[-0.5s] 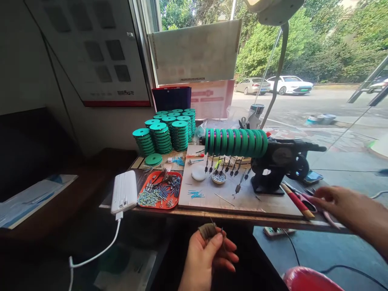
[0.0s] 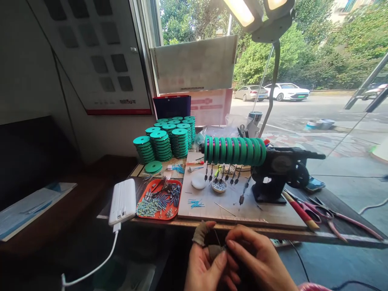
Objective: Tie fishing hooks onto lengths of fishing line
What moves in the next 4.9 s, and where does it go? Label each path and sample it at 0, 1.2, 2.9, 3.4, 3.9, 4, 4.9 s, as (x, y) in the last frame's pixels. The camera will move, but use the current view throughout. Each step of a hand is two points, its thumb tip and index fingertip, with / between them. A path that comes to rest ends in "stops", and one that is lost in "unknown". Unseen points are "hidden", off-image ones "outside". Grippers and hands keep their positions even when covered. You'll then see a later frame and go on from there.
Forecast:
thin metal needle tool: (219, 242) hidden (195, 195) stops
left hand: (228, 250)/(220, 231) (196, 191)/(194, 190) unknown
right hand: (224, 241)/(227, 249) (236, 185)/(234, 188) (223, 268)/(218, 275) (214, 251)/(216, 260) (243, 223)/(241, 224) (246, 213)/(243, 215) (237, 200)/(236, 206)

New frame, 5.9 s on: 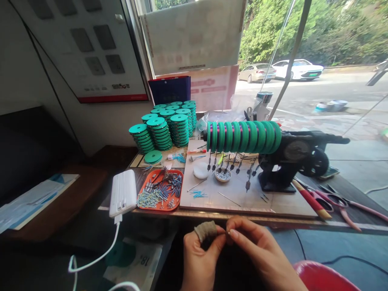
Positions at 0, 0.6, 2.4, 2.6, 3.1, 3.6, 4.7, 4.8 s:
left hand: (228, 232)/(227, 234) (227, 233)/(225, 235) (224, 233)/(220, 235) (224, 233)/(223, 237) (225, 232)/(224, 239) (226, 233)/(227, 243) (228, 234)/(225, 240) (229, 233)/(225, 239)
right hand: (231, 231)/(229, 234) (227, 230)/(227, 234) (232, 240)/(231, 247) (227, 232)/(225, 237) (224, 232)/(224, 237) (224, 233)/(224, 241) (231, 230)/(230, 233) (229, 230)/(229, 235)

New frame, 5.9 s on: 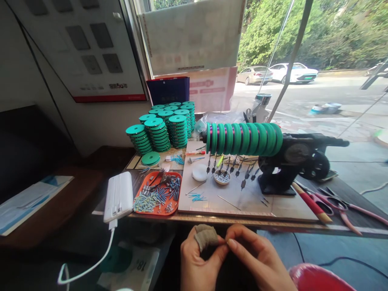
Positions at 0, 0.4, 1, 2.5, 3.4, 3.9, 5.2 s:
left hand: (229, 242)/(226, 246) (217, 237)/(216, 240) (214, 227)/(214, 226) (217, 248)/(216, 250) (214, 248)/(215, 250) (213, 247)/(214, 251) (210, 246)/(214, 253)
right hand: (229, 239)/(229, 247) (242, 198)/(238, 203) (243, 214)/(236, 217) (227, 248)/(221, 257) (227, 248)/(219, 254) (228, 248)/(220, 254) (227, 249)/(219, 257)

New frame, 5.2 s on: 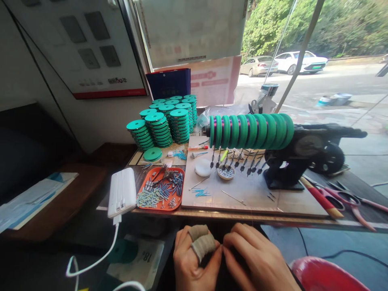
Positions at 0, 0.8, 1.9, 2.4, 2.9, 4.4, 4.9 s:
right hand: (232, 244)/(224, 252) (231, 242)/(223, 244) (225, 233)/(224, 235) unknown

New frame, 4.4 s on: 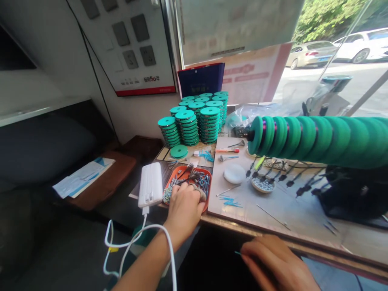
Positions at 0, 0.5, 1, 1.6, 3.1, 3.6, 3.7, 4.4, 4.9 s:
small blue sleeve: hidden (243, 259) (240, 257) (236, 249) hidden hidden hidden hidden hidden
left hand: (203, 202)/(203, 206) (222, 244)/(218, 244) (226, 251)/(214, 237) (231, 251)/(237, 248) (225, 244)/(228, 233) (221, 246)/(229, 216) (220, 246)/(230, 213) (221, 238)/(235, 207) (222, 236)/(238, 207)

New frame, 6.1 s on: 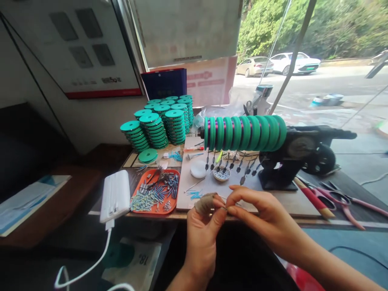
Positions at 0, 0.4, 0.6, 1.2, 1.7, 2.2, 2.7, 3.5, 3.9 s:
left hand: (225, 208)/(223, 205) (223, 207)/(224, 203) (229, 214)/(228, 213) (233, 219)/(220, 196) (234, 219)/(240, 213) (237, 217)/(241, 225) (232, 215)/(234, 222) (231, 215)/(230, 211) (233, 222)/(235, 222)
right hand: (227, 206)/(229, 215) (236, 208)/(233, 215) (233, 212)/(234, 222) (235, 217)/(236, 225) (239, 213)/(239, 220) (243, 217)/(238, 217) (233, 216)/(228, 213) (231, 210)/(230, 215) (230, 215)/(230, 219)

